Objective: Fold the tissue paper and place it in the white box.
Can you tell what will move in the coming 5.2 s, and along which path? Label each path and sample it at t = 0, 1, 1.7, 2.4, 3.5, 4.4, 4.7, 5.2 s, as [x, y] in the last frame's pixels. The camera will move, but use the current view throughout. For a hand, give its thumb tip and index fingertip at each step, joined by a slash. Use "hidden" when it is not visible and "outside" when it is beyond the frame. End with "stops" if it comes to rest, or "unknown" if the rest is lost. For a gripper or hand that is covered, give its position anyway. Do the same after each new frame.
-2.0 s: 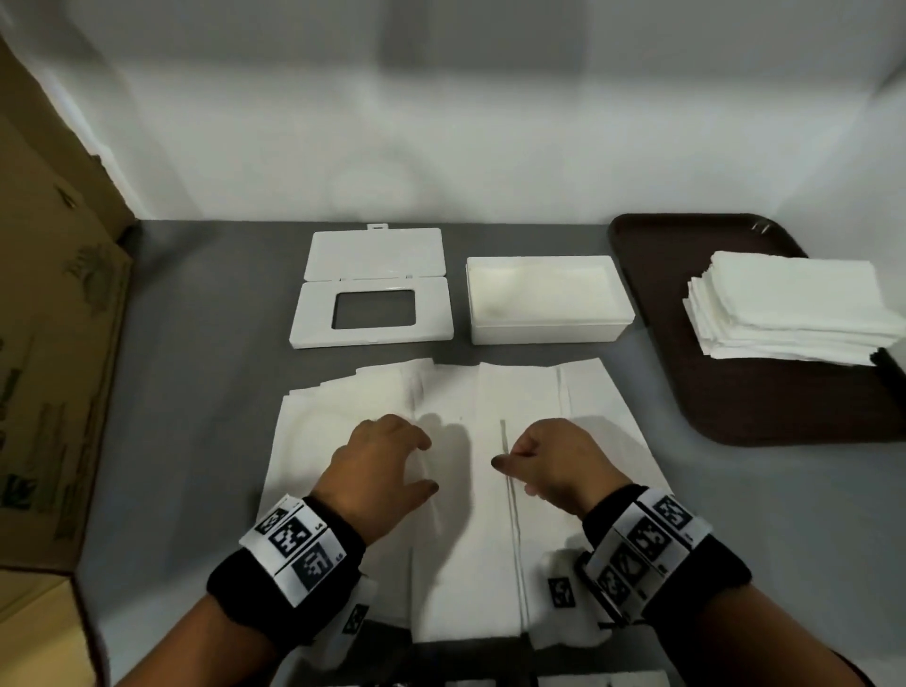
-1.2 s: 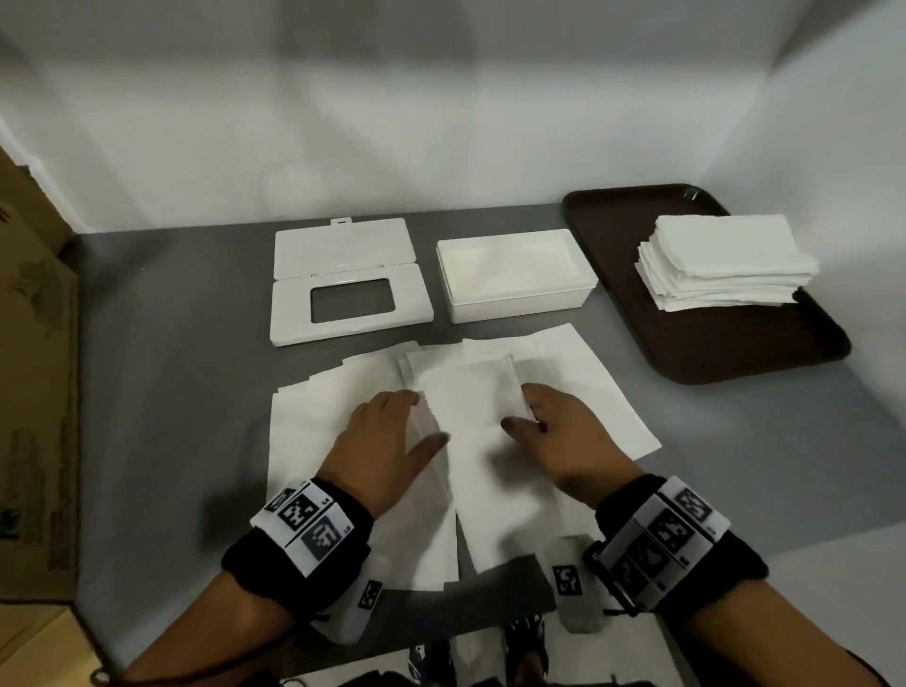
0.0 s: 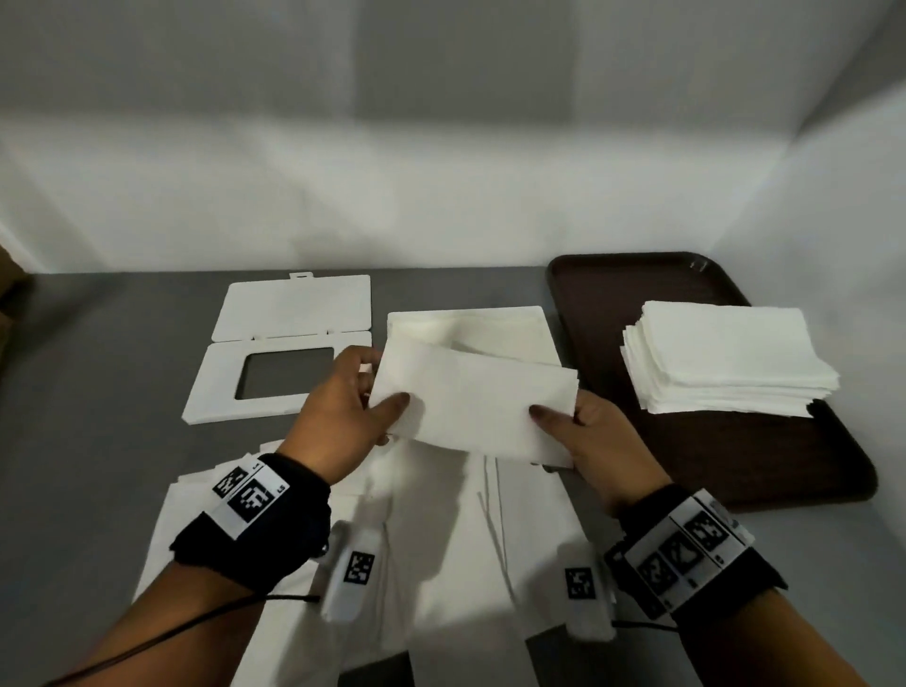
folded white tissue: [474, 401] [480, 335] [477, 343] [470, 388] [470, 388] hidden hidden hidden
folded white tissue: [450, 567] [450, 567] [450, 567] [450, 567] [481, 461] [468, 349] [469, 349] [472, 342]
left hand: [404, 394]/[390, 364] [457, 354]/[454, 329] [459, 366]/[452, 339] [435, 550]/[422, 484] [420, 394]/[411, 406] [411, 351]/[400, 332] [416, 361]/[405, 335] [408, 419]/[406, 410]
right hand: [536, 406]/[528, 393] [491, 354]/[494, 322] [483, 366]/[480, 337] [476, 597]/[497, 554] [508, 544]/[511, 535] [517, 337]/[538, 340] [517, 345]/[544, 330] [512, 414]/[537, 420]

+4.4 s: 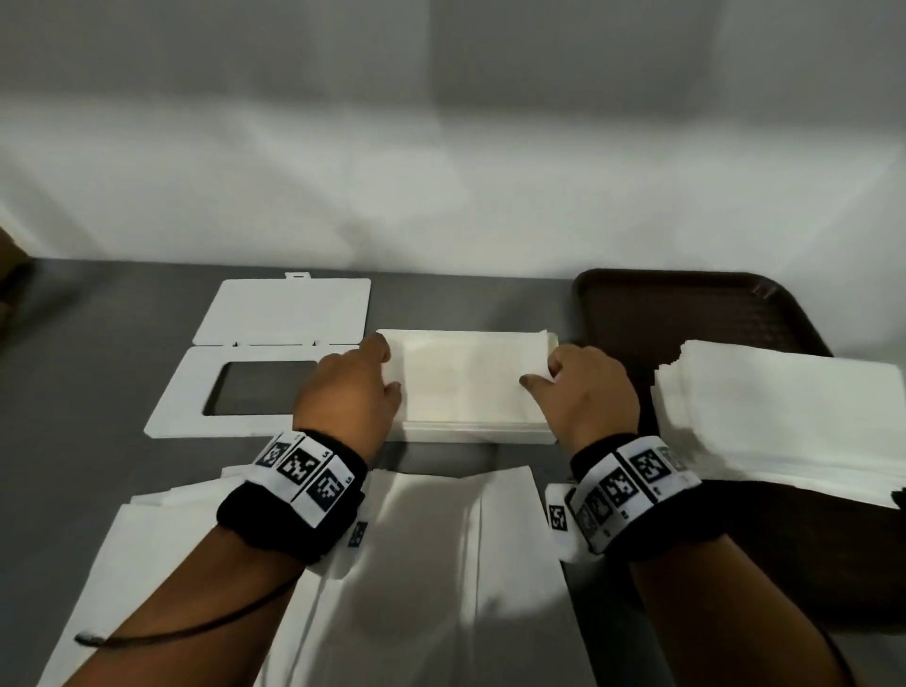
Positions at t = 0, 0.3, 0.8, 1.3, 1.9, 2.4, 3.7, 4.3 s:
folded white tissue: [401, 584] [401, 584] [401, 584] [401, 584] [406, 595] [410, 612] [471, 444] [468, 378]
left hand: [395, 378]/[384, 355] [400, 389]/[391, 358] [372, 468]/[372, 456] [360, 625]/[358, 553] [350, 606]/[351, 554] [358, 590]/[350, 569] [379, 430]/[371, 386] [401, 364]/[404, 305]
right hand: [522, 369]/[549, 374] [522, 380]/[556, 364] [498, 475]/[528, 487] [439, 585]/[477, 628] [416, 606]/[448, 642] [413, 628]/[416, 630] [551, 422]/[560, 406] [522, 383]/[550, 357]

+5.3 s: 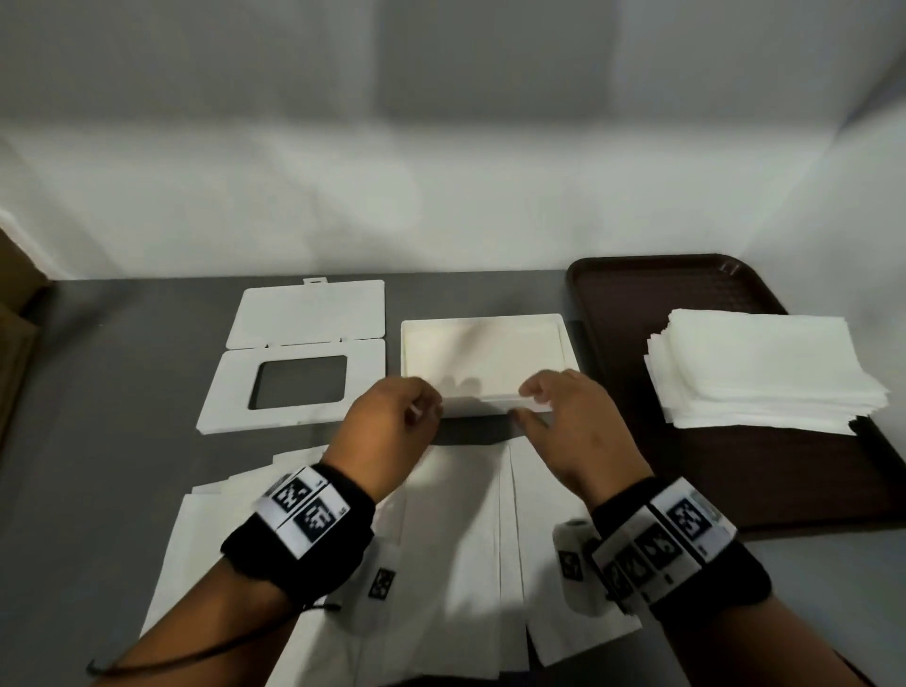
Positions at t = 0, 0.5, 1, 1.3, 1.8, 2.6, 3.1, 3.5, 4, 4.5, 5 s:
folded white tissue: [447, 559] [447, 559] [447, 559] [452, 547] [460, 534] [505, 439] [489, 354] stops
folded white tissue: [549, 545] [549, 545] [549, 545] [549, 545] [549, 545] [549, 545] [549, 545] [549, 545] [549, 545] [549, 545] [581, 532]
left hand: [433, 408]/[433, 411] [413, 560]/[406, 516] [413, 560]/[406, 509] [404, 557]/[406, 514] [422, 515]/[402, 509] [444, 480]/[438, 431] [419, 341]/[400, 312] [427, 350]/[416, 313] [442, 420]/[438, 410] [444, 497]/[434, 476] [457, 507]/[446, 446]
right hand: [513, 405]/[519, 391] [493, 532]/[519, 534] [483, 533]/[509, 547] [464, 527]/[487, 531] [482, 525]/[483, 539] [570, 391]/[573, 400] [557, 338]/[572, 352] [544, 351]/[565, 356] [536, 455]/[563, 445] [536, 527]/[572, 496] [587, 511]/[609, 511]

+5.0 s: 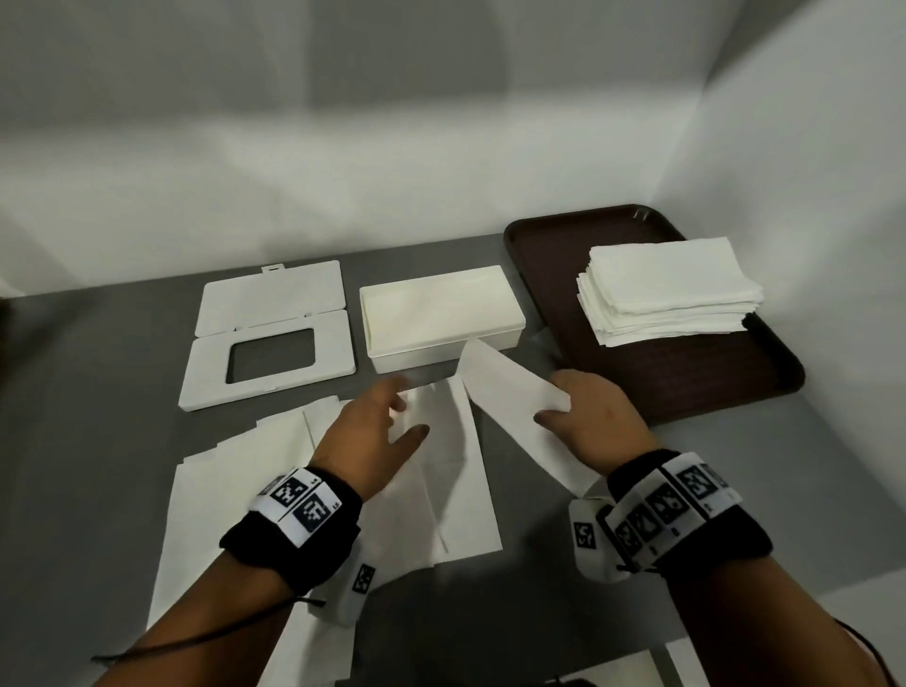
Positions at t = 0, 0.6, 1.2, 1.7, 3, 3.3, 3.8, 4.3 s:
folded white tissue: [527, 414] [489, 374] [441, 301] [446, 305] stops
folded white tissue: hidden hidden hidden hidden hidden [209, 550] [226, 569] [216, 569]
left hand: [428, 426]/[412, 380] [455, 357]/[456, 346] [386, 304]/[365, 282] [396, 326]/[375, 278] [284, 389]/[273, 395] [217, 494]/[194, 490] [227, 540]/[180, 524] [218, 536]/[167, 540]
right hand: [537, 413]/[554, 409] [510, 372]/[514, 364] [496, 291]/[514, 299] [488, 307]/[510, 284] [394, 380]/[404, 364] [316, 469]/[326, 455] [225, 514]/[268, 493] [230, 527]/[246, 530]

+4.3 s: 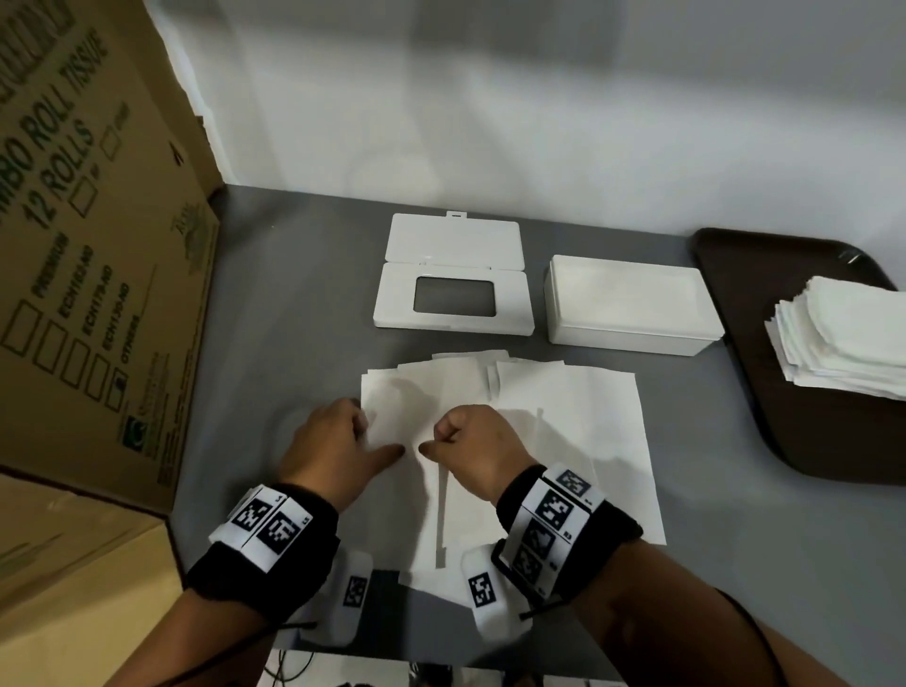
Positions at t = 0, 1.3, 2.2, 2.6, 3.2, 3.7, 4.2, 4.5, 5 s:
folded white tissue: [401, 475] [666, 298] [636, 294] stops
folded white tissue: hidden hidden hidden [466, 445] [452, 451] [456, 447] [468, 430] [507, 422] [637, 409]
left hand: [401, 446]/[362, 435] [597, 295]/[582, 283] [576, 285]/[560, 261] [459, 377]/[448, 369] [445, 463]/[411, 419] [444, 461]/[407, 420] [439, 418]/[412, 407] [486, 376]/[499, 366] [619, 378]/[636, 372]
right hand: [420, 442]/[438, 449] [728, 307]/[726, 311] [693, 306]/[715, 304] [562, 385]/[568, 388] [466, 433]/[500, 431] [457, 428]/[491, 417] [489, 416]/[512, 437] [530, 403]/[531, 386] [662, 371]/[656, 350]

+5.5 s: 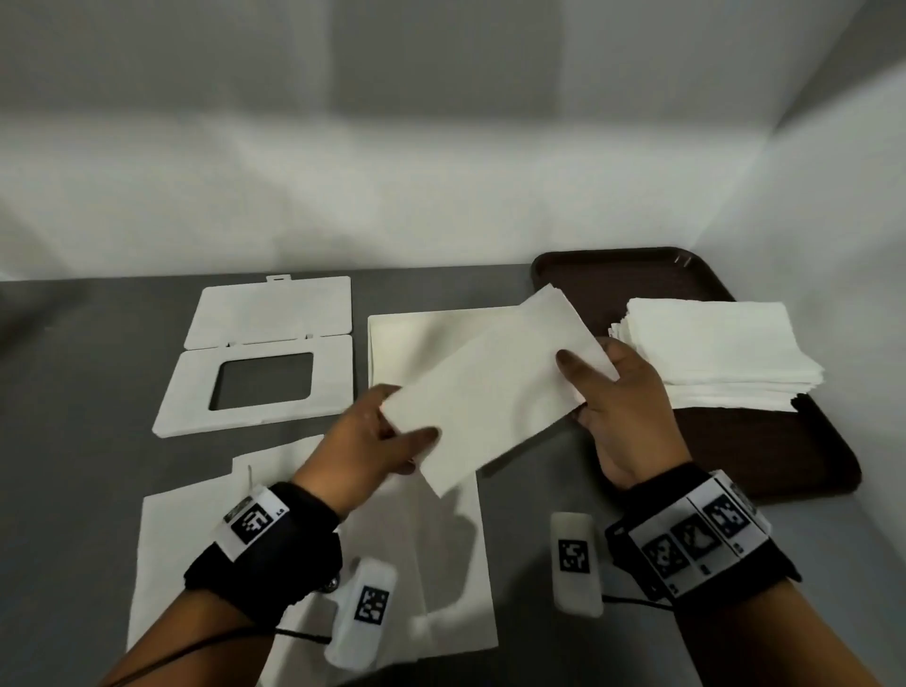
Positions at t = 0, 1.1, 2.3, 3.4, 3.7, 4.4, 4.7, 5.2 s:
folded white tissue: [498, 388] [454, 347] stops
folded white tissue: hidden hidden [279, 610] [271, 628] [229, 643] [221, 593] [224, 585] [220, 599]
folded white tissue: [177, 531] [177, 531] [177, 531] [225, 594] [205, 591] [150, 675] [151, 671] outside
left hand: [433, 432]/[423, 400] [446, 363]/[444, 334] [258, 516]/[241, 493] [190, 596]/[151, 570] [169, 587]/[148, 546] [154, 581]/[173, 587] [152, 574]/[175, 581] [159, 579]/[172, 580]
right hand: [563, 351]/[563, 348] [465, 361]/[460, 335] [338, 518]/[352, 481] [337, 508]/[318, 500] [292, 521]/[284, 502] [269, 507]/[267, 501] [275, 499]/[276, 492] [291, 488]/[299, 495]

